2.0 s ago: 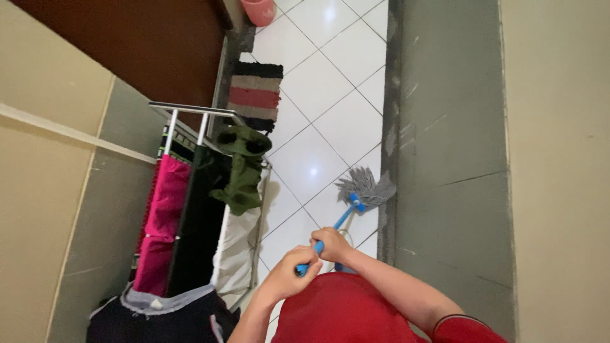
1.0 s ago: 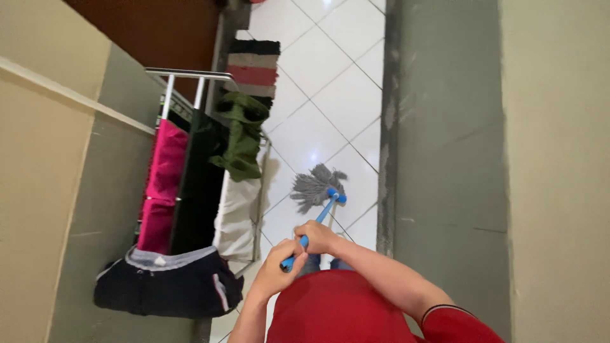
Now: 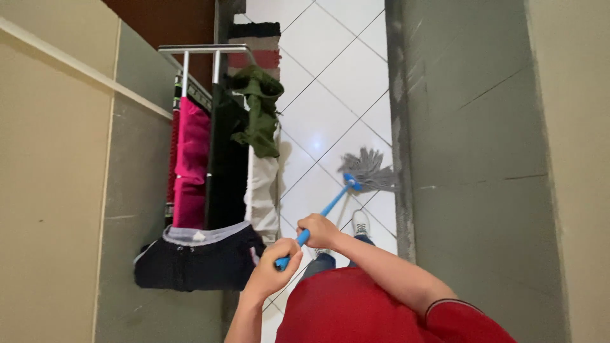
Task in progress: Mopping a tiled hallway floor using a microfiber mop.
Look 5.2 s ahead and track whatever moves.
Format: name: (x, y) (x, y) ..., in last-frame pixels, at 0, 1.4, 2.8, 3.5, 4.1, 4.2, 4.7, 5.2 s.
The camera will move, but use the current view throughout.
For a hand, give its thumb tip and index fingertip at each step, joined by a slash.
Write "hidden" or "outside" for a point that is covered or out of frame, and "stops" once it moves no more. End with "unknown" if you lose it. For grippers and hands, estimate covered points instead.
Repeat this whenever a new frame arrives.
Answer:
blue-handled mop with gray head: (349, 185) (421, 249) (362, 301) (399, 339) outside outside outside outside
left hand: (300, 252)/(291, 263) (399, 308)/(389, 314) outside outside outside outside outside outside
right hand: (298, 236)/(305, 236) (381, 277)/(392, 278) (318, 328)/(323, 327) outside outside outside outside outside

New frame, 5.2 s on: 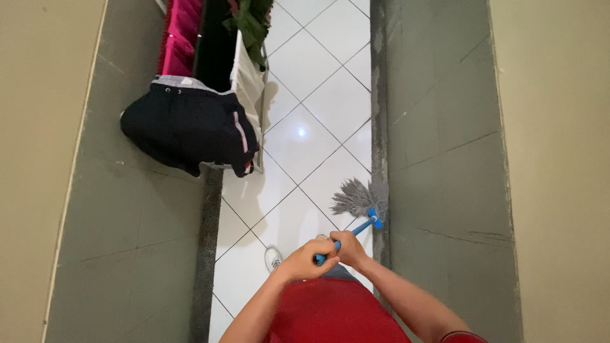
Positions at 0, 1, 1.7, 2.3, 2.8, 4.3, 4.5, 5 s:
blue-handled mop with gray head: (372, 219) (154, 237) (306, 238) (356, 264) (199, 266) (352, 329) (300, 329) outside
left hand: (337, 258)/(325, 263) (146, 317)/(131, 335) (261, 306)/(254, 316) (310, 331)/(301, 332) outside outside outside outside
right hand: (331, 245)/(340, 246) (161, 293)/(169, 290) (272, 281)/(278, 279) (312, 288)/(319, 291) (182, 317)/(192, 318) (305, 334)/(314, 342) outside outside

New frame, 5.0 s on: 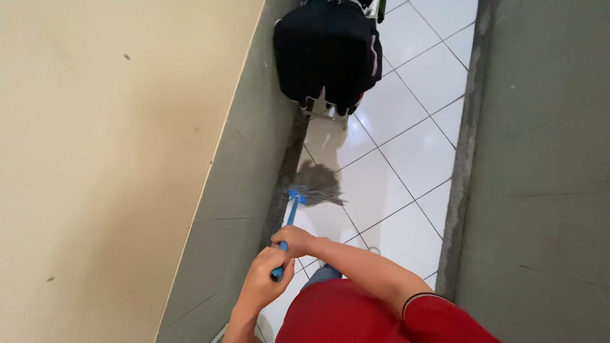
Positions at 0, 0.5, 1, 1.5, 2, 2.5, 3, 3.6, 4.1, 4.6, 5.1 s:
blue-handled mop with gray head: (296, 199) (367, 208) (487, 255) (455, 251) (298, 234) (345, 257) (466, 317) (444, 335) (295, 323) outside outside
left hand: (292, 262)/(281, 274) (333, 263)/(325, 274) (455, 284)/(445, 286) (402, 297)/(392, 302) (279, 319)/(265, 332) (319, 335)/outside outside outside outside outside outside
right hand: (277, 249)/(286, 247) (325, 254)/(329, 254) (419, 268)/(424, 268) (381, 263)/(387, 270) (272, 283)/(280, 282) (305, 297)/(314, 299) (402, 327)/(406, 326) (366, 328)/(372, 333) outside outside outside

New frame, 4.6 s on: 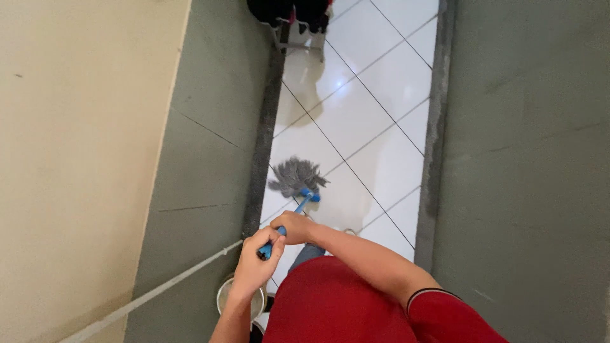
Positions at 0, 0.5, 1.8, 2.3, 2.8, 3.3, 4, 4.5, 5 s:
blue-handled mop with gray head: (308, 197) (418, 220) (241, 265) (371, 291) (431, 331) (316, 317) (265, 331) outside outside
left hand: (283, 238)/(275, 250) (390, 269)/(380, 272) (224, 332)/outside outside outside outside outside outside outside
right hand: (278, 236)/(286, 234) (364, 254)/(369, 250) (230, 312)/(231, 304) (321, 308)/(318, 302) (374, 321)/(377, 321) (275, 339)/(283, 338) outside outside outside

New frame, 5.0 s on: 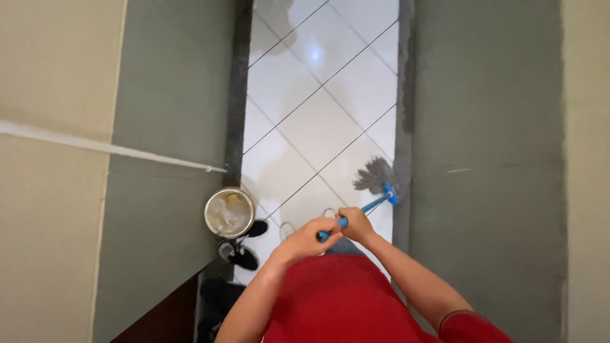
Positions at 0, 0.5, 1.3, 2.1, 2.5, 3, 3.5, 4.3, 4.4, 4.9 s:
blue-handled mop with gray head: (387, 195) (261, 189) (333, 216) (381, 256) (279, 272) (278, 293) (398, 297) (327, 338) outside outside
left hand: (340, 237)/(332, 239) (224, 266)/(213, 280) (318, 289)/(309, 298) (337, 323)/(329, 330) outside outside outside outside outside outside
right hand: (336, 220)/(343, 222) (235, 241)/(237, 241) (301, 257)/(313, 255) (326, 277)/(335, 281) (255, 314)/(261, 314) (250, 334)/(258, 330) (343, 323)/(348, 322) outside outside outside

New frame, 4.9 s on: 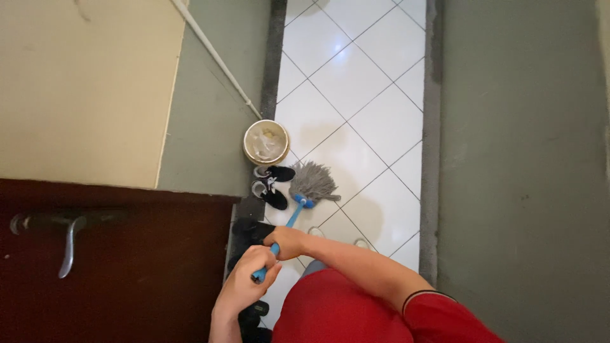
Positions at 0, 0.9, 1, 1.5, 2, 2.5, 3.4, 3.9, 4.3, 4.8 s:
blue-handled mop with gray head: (302, 203) (453, 249) (444, 251) (332, 248) (286, 276) (381, 285) (412, 319) outside outside outside
left hand: (280, 263)/(270, 276) (410, 284)/(402, 288) (400, 291)/(392, 293) (284, 332)/(272, 342) outside outside outside outside outside outside
right hand: (272, 254)/(278, 252) (391, 262)/(397, 264) (385, 267)/(389, 267) (282, 287)/(289, 289) (256, 317)/(261, 317) (330, 319)/(331, 320) (342, 334)/(349, 336) outside outside outside

